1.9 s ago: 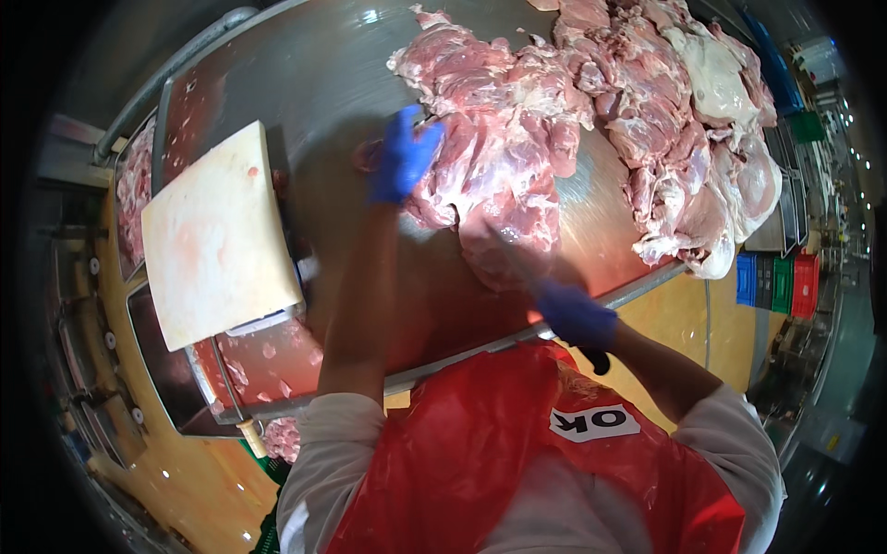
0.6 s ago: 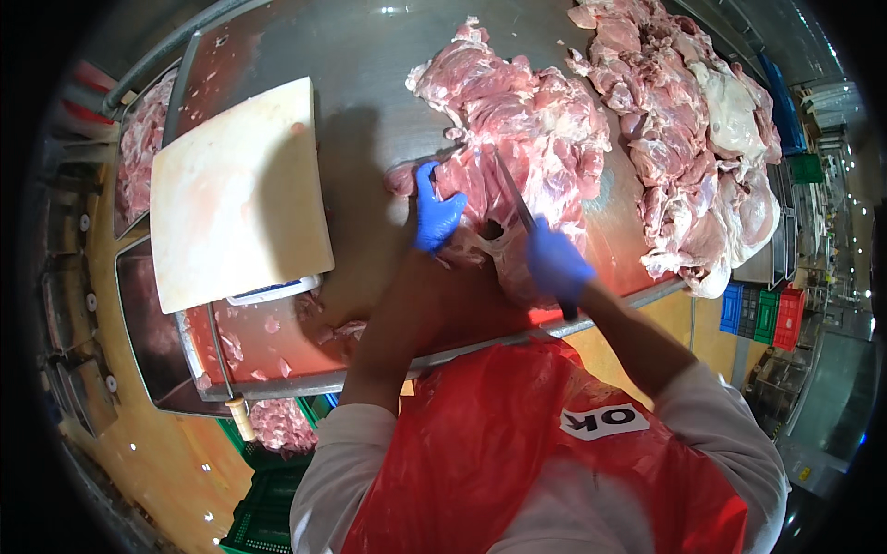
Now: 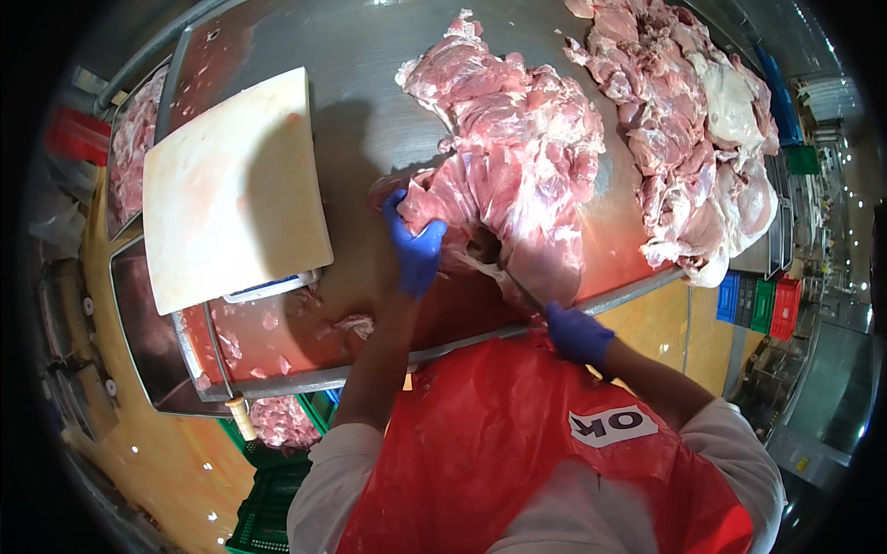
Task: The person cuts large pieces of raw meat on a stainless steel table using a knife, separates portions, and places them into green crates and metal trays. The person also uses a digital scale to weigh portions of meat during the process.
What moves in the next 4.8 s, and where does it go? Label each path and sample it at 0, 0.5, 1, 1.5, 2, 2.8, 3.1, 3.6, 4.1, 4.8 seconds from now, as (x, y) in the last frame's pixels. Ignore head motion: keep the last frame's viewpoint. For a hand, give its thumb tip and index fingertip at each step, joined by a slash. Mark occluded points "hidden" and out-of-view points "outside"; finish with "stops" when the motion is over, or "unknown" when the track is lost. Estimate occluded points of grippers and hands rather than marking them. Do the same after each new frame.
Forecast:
black-handled butcher knife: (538, 305) (463, 204) (566, 330) (595, 281) (614, 248) (625, 208) (528, 285) (416, 368) (339, 403) (341, 369)
honing steel with cream handle: (226, 371) (226, 371) (226, 371) (226, 371) (226, 371) (226, 371) (219, 347) (281, 392) (315, 448) (309, 487)
large slab of raw meat: (510, 152) (507, 172) stops
ragged chunk of raw meat: hidden (438, 219) (473, 269) (516, 369) hidden hidden hidden hidden hidden hidden
left hand: (437, 221)/(412, 190) (449, 234)/(424, 194) (473, 292)/(407, 251) (506, 366)/(460, 308) unknown
right hand: (546, 322)/(551, 309) (492, 242)/(492, 236) (544, 336)/(548, 336) (596, 291)/(593, 296) (611, 261)/(609, 267) (620, 230)/(615, 227) (534, 308)/(535, 315) (420, 388)/(420, 384) (360, 415)/(366, 417) (344, 382)/(345, 369)

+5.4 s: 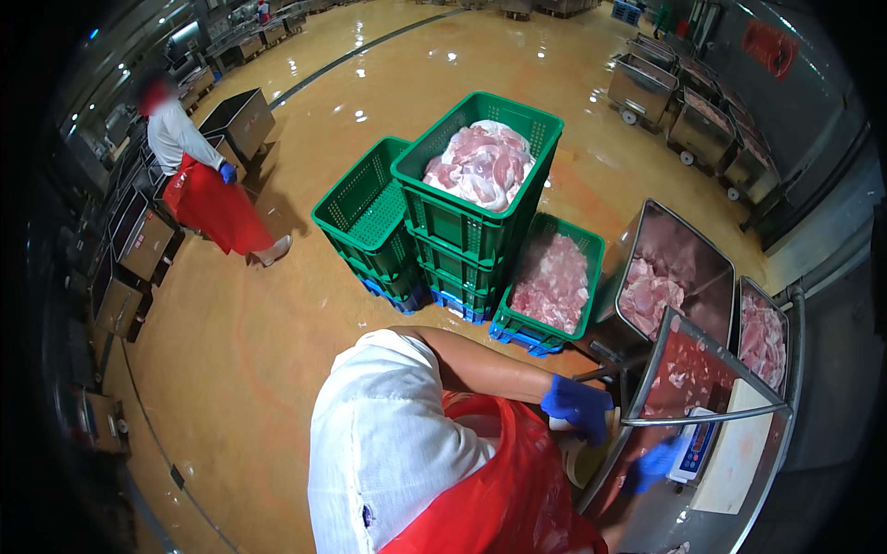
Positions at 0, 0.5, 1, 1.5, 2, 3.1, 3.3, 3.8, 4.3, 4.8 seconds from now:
black-handled butcher knife: (712, 499) (741, 502) (731, 545) outside (658, 472) hidden outside (578, 518) outside outside
honing steel with cream handle: (689, 420) (671, 401) (679, 444) (674, 477) (665, 530) (651, 551) (663, 546) (692, 476) (663, 501) (671, 451)
left hand: (594, 444)/(592, 439) (595, 395)/(592, 384) (646, 393)/(654, 381) (664, 427)/(672, 425) (598, 496)/(601, 498) (650, 476)/(665, 475) (664, 466)/(677, 465) (641, 432)/(647, 430) (588, 485)/(586, 478) (631, 407)/(632, 401)
right hand: (662, 435)/(671, 422) (725, 500)/(732, 504) (717, 519)/(713, 514) (664, 551)/(660, 549) (619, 502)/(618, 501) outside outside (583, 542)/(583, 541) (637, 544)/(642, 546) outside/(657, 553)

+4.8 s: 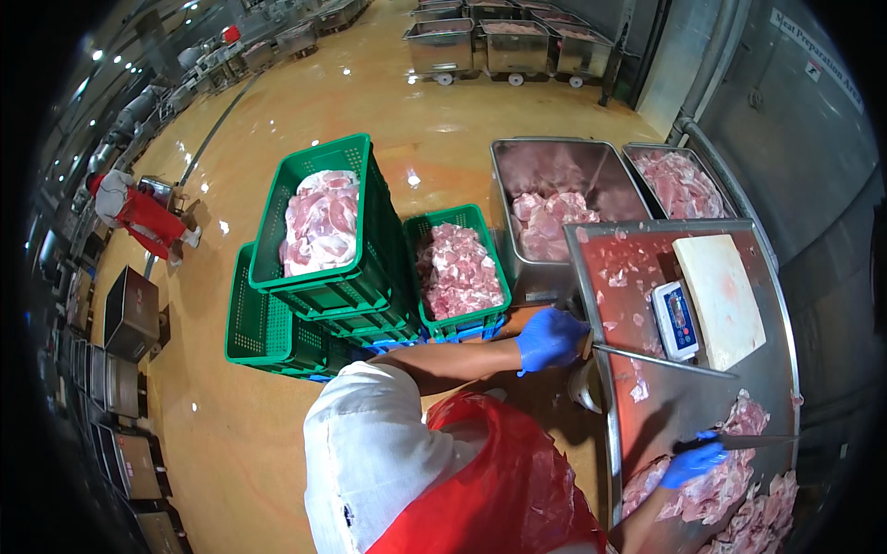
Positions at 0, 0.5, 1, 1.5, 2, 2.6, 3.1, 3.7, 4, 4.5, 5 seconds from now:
black-handled butcher knife: (737, 442) (617, 408) (632, 491) outside (664, 515) (719, 505) (688, 486) (719, 450) (710, 463) stops
honing steel with cream handle: (651, 360) (687, 307) (595, 275) (606, 261) stops
large slab of raw meat: (710, 468) (710, 468) (710, 468) (710, 468) (713, 479) (745, 476) (732, 465) (728, 462) (729, 456) (726, 457) (719, 460)
left hand: (584, 349)/(581, 343) (611, 309)/(604, 300) (545, 287)/(540, 276) (600, 306)/(611, 288) (653, 476)/(662, 464) (693, 488)/(717, 460) (664, 454)/(691, 438) (696, 459)/(710, 446) (691, 458)/(706, 446) (694, 457)/(707, 444) (693, 448)/(704, 436)
right hand: (712, 440)/(715, 437) (635, 434)/(634, 440) (618, 501)/(609, 502) outside (655, 520)/(650, 514) (716, 507)/(712, 502) (683, 495)/(679, 492) (721, 466)/(720, 463) (714, 477)/(712, 477) (711, 482)/(710, 479) (702, 484)/(704, 481)

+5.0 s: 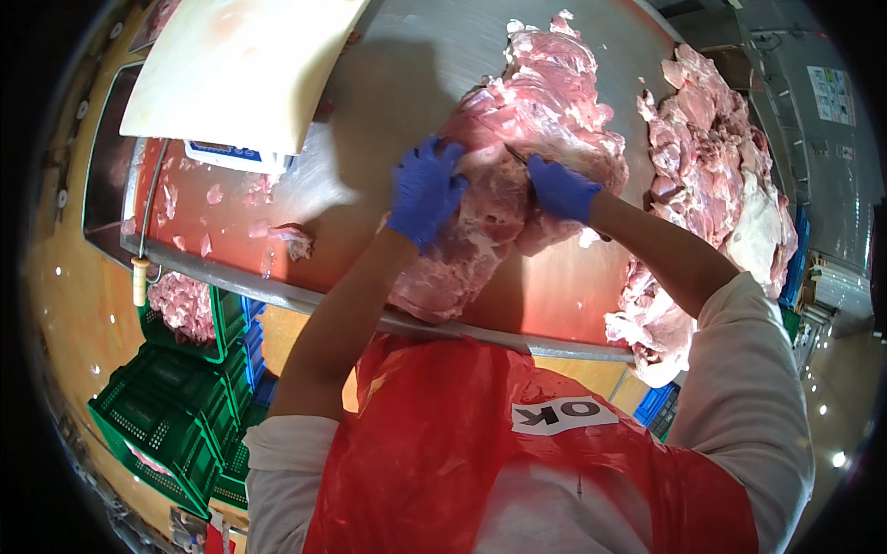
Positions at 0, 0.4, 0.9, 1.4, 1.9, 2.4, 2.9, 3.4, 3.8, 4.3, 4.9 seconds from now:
black-handled butcher knife: (523, 161) (511, 171) (512, 189) (531, 296) (588, 196) (529, 198) (545, 229) (509, 78) (524, 245) (533, 77) (486, 249)
large slab of raw meat: (513, 163) (506, 174) (510, 196) (502, 206) (522, 173) (532, 155) (535, 129) (537, 117) (527, 138) (538, 133) (516, 148)
left hand: (458, 178)/(455, 149) (450, 161)/(451, 139) (445, 160)/(446, 139) (444, 165)/(445, 144) (453, 144)/(452, 126) (460, 120)/(457, 102) (457, 86)/(456, 70) (461, 89)/(461, 72) (455, 84)/(460, 65) (489, 105)/(498, 78) (479, 94)/(488, 78)
right hand: (540, 185)/(540, 175) (526, 216)/(526, 206) (510, 237)/(511, 221) (529, 317)/(534, 314) (571, 225)/(575, 223) (524, 234)/(531, 226) (544, 254)/(548, 248) (522, 118)/(520, 110) (523, 265)/(527, 258) (534, 119)/(537, 113) (479, 264)/(487, 262)

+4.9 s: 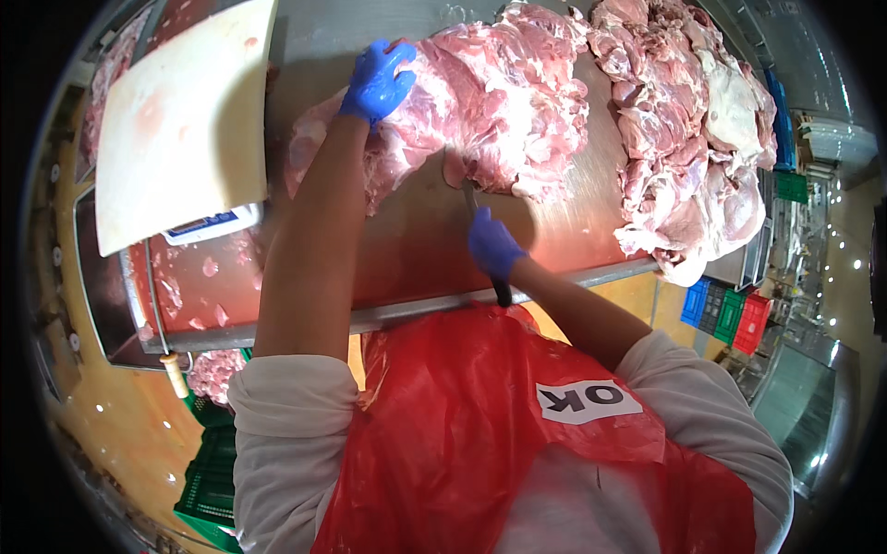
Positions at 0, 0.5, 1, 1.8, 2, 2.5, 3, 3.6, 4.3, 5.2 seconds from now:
black-handled butcher knife: (475, 212) (414, 56) (434, 155) (384, 135) (452, 226) (478, 266) (400, 126) (427, 141) (426, 140) (203, 135)
large slab of raw meat: (464, 108) (475, 83) (480, 113) (497, 110) stops
thick rounded cut of raw meat: hidden hidden hidden (353, 229) (362, 241) (338, 253) (333, 225) (367, 222) (374, 173) (144, 141)
left hand: (408, 74)/(410, 56) (387, 91)/(385, 71) (376, 125)/(374, 104) (362, 167)/(352, 164) (354, 202)/(340, 170) (312, 234)/(292, 197) (280, 305)/(277, 286) (360, 270)/(296, 235) (359, 214)/(322, 152) (113, 132)/(150, 54)
right hand: (474, 229)/(481, 223) (423, 80)/(427, 80) (445, 184)/(449, 179) (402, 160)/(404, 161) (468, 242)/(465, 234) (501, 283)/(501, 275) (406, 147)/(399, 152) (431, 165)/(419, 162) (431, 157)/(420, 160) (208, 151)/(198, 154)

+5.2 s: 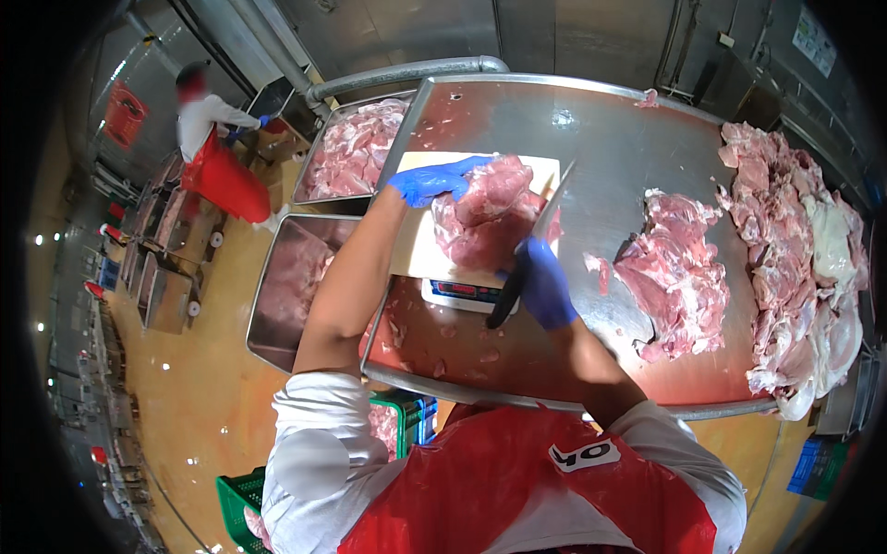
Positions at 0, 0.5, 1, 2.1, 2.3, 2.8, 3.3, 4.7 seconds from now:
black-handled butcher knife: (536, 235) (556, 164) (543, 220) (560, 274) (506, 266) (479, 252) (470, 250) (557, 220)
thick rounded cut of raw meat: (489, 215) (500, 223) (482, 213) (459, 206) (455, 202) (457, 206) (457, 209) (476, 217)
left hand: (472, 194)/(497, 160) (482, 262)/(494, 184) (441, 209)/(478, 189) (470, 175)/(472, 166) (458, 162)/(461, 152) (483, 167)/(480, 158) (498, 159)/(488, 154) (329, 187)/(348, 174)
right hand: (538, 247)/(527, 245) (548, 168)/(543, 174) (541, 238)/(537, 244) (550, 281)/(547, 284) (506, 260)/(502, 267) (474, 244)/(469, 256) (462, 225)/(457, 236) (549, 224)/(544, 221)

